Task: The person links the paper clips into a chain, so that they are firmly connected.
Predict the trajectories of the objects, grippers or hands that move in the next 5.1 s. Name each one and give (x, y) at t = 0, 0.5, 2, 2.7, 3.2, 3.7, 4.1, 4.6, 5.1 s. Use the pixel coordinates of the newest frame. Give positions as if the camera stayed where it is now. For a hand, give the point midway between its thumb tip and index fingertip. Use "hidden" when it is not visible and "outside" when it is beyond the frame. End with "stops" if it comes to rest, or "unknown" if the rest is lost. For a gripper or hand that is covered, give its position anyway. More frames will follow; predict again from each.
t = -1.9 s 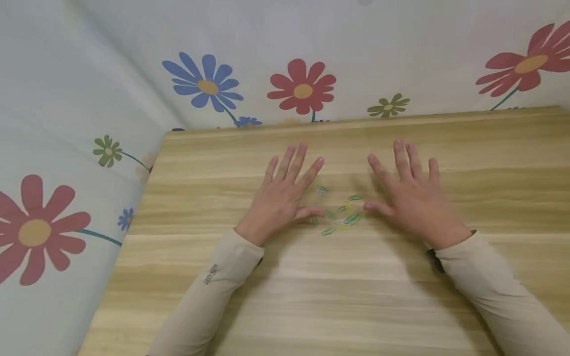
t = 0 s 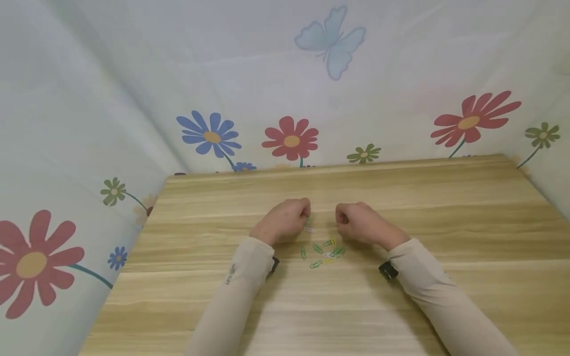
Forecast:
green paper clip: (309, 223) (309, 223) (312, 227) (325, 212) (326, 212) (326, 211) (328, 209) (323, 209) (313, 202)
green paper clip: (336, 224) (334, 222) (336, 220) (331, 214) (331, 213) (334, 204) (334, 204) (330, 201) (318, 191)
left hand: (301, 215) (301, 215) (301, 229) (317, 214) (318, 213) (317, 212) (323, 208) (319, 207) (309, 197)
right hand: (334, 224) (329, 218) (329, 217) (325, 209) (326, 206) (329, 197) (327, 197) (325, 195) (323, 210)

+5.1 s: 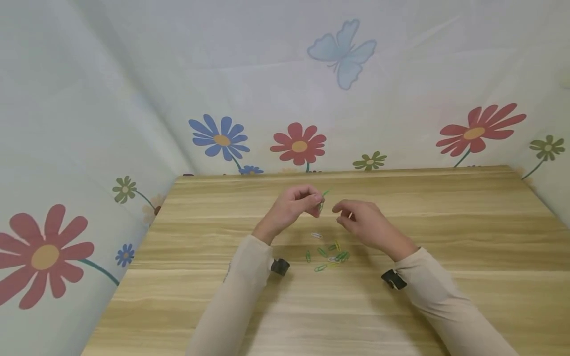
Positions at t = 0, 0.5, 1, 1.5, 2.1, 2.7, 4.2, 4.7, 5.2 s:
green paper clip: (320, 206) (316, 199) hidden hidden hidden hidden (327, 207) (321, 207) (298, 200)
pale pink paper clip: (317, 235) (317, 235) (322, 214) (329, 189) (329, 184) (324, 187) (336, 185) (331, 186) (312, 174)
left hand: (316, 201) (312, 195) (310, 193) (310, 193) (311, 194) (312, 198) (323, 198) (323, 194) (302, 182)
right hand: (329, 213) (313, 235) (314, 229) (324, 192) (327, 185) (321, 187) (331, 182) (323, 190) (329, 216)

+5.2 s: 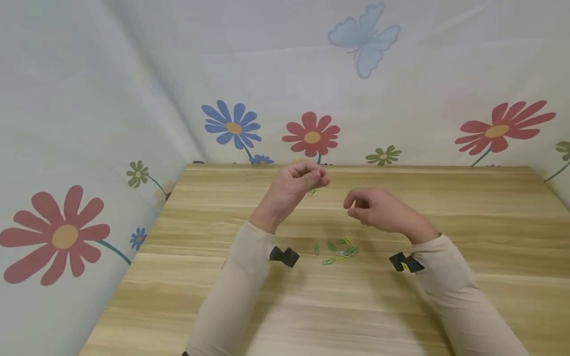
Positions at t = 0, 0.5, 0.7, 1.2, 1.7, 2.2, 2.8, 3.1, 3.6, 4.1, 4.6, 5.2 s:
green paper clip: (311, 193) hidden hidden hidden (312, 197) (317, 204) (318, 203) (318, 204) (343, 208) (329, 208) (309, 190) (303, 191)
green paper clip: hidden hidden hidden hidden hidden hidden hidden hidden (345, 197) (331, 200) hidden hidden
pale pink paper clip: (326, 166) (307, 153) (308, 153) (308, 154) (326, 172) (337, 184) (336, 184) (337, 185) (347, 187) hidden hidden hidden
green paper clip: (331, 246) (331, 246) (333, 239) (337, 220) (341, 198) (343, 185) (341, 183) (346, 180) (354, 175) (345, 181) (313, 159) (315, 160)
left hand: (315, 174) (308, 164) (308, 164) (309, 165) (319, 179) (325, 191) (325, 190) (327, 192) (340, 192) (336, 189) (308, 169) (310, 169)
right hand: (340, 210) (333, 240) (330, 242) (328, 241) (335, 198) (338, 187) (338, 186) (342, 182) (349, 177) (341, 181) (319, 215) (308, 247)

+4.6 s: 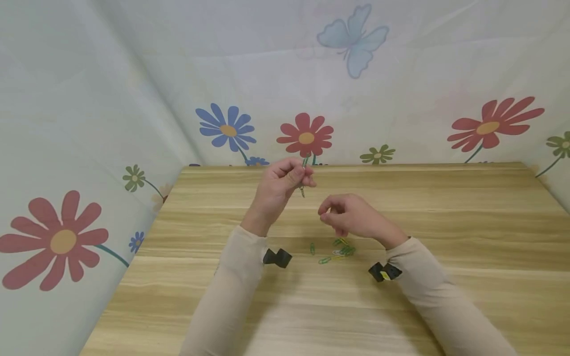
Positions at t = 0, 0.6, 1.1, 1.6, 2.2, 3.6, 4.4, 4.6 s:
green paper clip: (303, 193) (297, 194) (306, 200) (304, 201) (308, 200) (314, 208) (313, 212) (319, 218)
green paper clip: hidden hidden (304, 193) (303, 193) hidden hidden (317, 203) (318, 208)
green paper clip: (305, 162) (308, 163) (315, 169) (317, 167) (324, 172) (332, 188) (332, 185) (328, 189)
green paper clip: (313, 248) (313, 248) hidden hidden (341, 189) (338, 188) (343, 180) (339, 186)
left hand: (301, 172) (303, 172) (308, 179) (309, 178) (315, 181) (320, 192) (322, 189) (326, 189)
right hand: (314, 216) (304, 247) (305, 249) (312, 239) (333, 188) (333, 192) (342, 182) (338, 186)

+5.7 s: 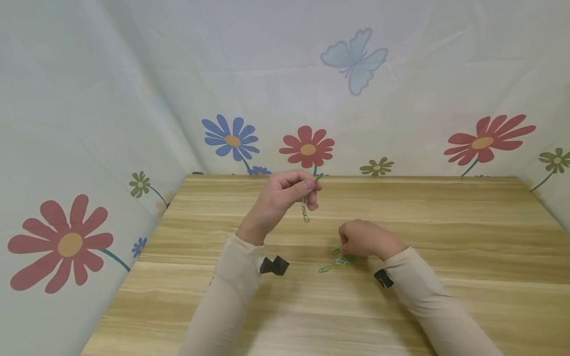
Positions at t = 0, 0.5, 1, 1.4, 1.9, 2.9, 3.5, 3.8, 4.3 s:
green paper clip: (306, 218) (303, 220) (302, 224) (303, 224) (307, 227) (309, 226) (320, 231) (318, 240) (306, 233)
green paper clip: (305, 210) (302, 211) (302, 215) (303, 216) (307, 219) (310, 217) (319, 223) (318, 232) (305, 223)
pale pink paper clip: (304, 201) (302, 201) (302, 207) hidden hidden hidden hidden hidden (304, 213)
green paper clip: (318, 177) (318, 177) (319, 181) (323, 193) (329, 200) (331, 193) (333, 196) hidden hidden
yellow paper clip: hidden hidden hidden (336, 202) (339, 196) (340, 193) (344, 191) (337, 199) (318, 184)
left hand: (311, 188) (310, 189) (310, 191) (311, 197) (318, 203) (317, 197) (326, 200) (325, 206) (310, 191)
right hand: (339, 245) (339, 245) (329, 225) (330, 206) (334, 198) (336, 197) (342, 193) (335, 198) (331, 234)

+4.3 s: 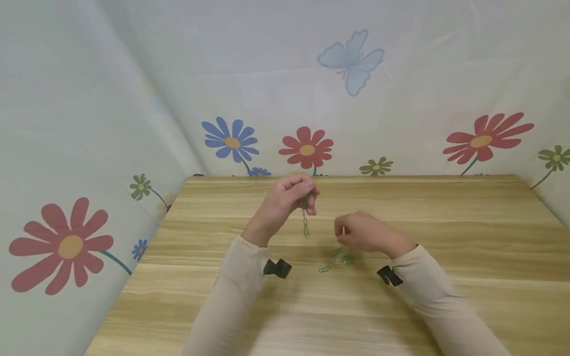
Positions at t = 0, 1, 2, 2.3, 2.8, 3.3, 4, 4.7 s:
green paper clip: (306, 232) (302, 227) (313, 236) (317, 232) (315, 229) (315, 231) (335, 246) (305, 237)
green paper clip: (305, 222) (302, 218) (314, 226) (317, 223) (316, 221) (323, 226) (334, 233) (305, 230)
green paper clip: hidden (302, 197) hidden hidden hidden hidden hidden (306, 213)
yellow paper clip: (318, 182) (314, 176) (334, 188) (341, 195) (339, 192) (343, 196) (339, 210) hidden
green paper clip: (338, 252) hidden (346, 194) (348, 192) (346, 190) (354, 187) (344, 200) (314, 178)
left hand: (310, 190) (305, 186) (325, 200) (328, 203) (329, 201) (331, 207) (337, 207) (311, 189)
right hand: (332, 234) (332, 239) (343, 187) (341, 189) (343, 189) (352, 184) (341, 197) (327, 244)

